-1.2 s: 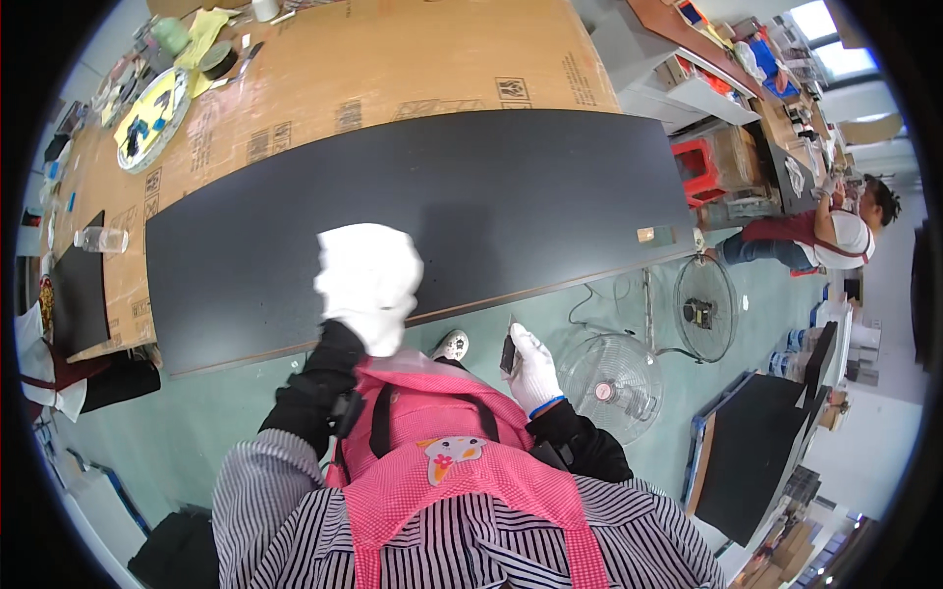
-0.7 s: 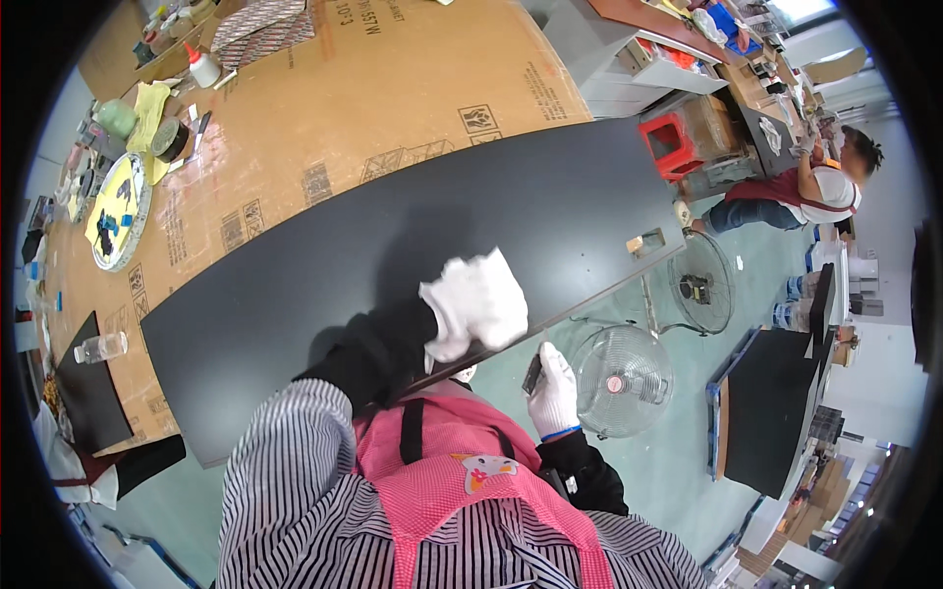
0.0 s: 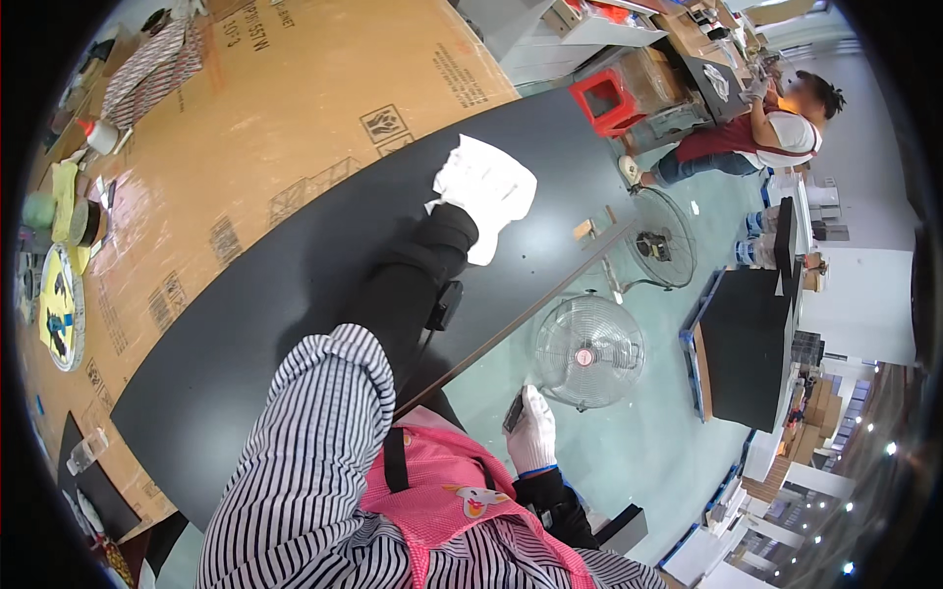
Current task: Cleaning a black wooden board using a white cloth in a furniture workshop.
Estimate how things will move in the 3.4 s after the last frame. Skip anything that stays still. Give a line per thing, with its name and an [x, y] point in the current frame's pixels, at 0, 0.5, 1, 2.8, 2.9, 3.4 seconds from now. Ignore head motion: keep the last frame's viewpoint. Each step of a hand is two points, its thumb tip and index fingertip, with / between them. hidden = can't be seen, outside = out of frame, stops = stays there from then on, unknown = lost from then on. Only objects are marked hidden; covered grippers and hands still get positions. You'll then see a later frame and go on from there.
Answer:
long black wooden board: [376, 287] [376, 287] [376, 287] [341, 298] [354, 290] [405, 360]
white cleaning cloth: [489, 184] [506, 392] [449, 145] [101, 326] stops
small black-handled scraper knife: [514, 409] [598, 379] [533, 369] [233, 188] stops
left hand: [483, 228]/[504, 189] [534, 395]/[522, 387] [473, 149]/[482, 132] [221, 255]/[209, 264] [237, 268]/[226, 270] [386, 468]/[331, 471]
right hand: [533, 388]/[525, 396] [589, 375]/[612, 351] [533, 358]/[528, 357] [407, 352]/[402, 376] [420, 349]/[405, 368] [460, 382]/[434, 366]

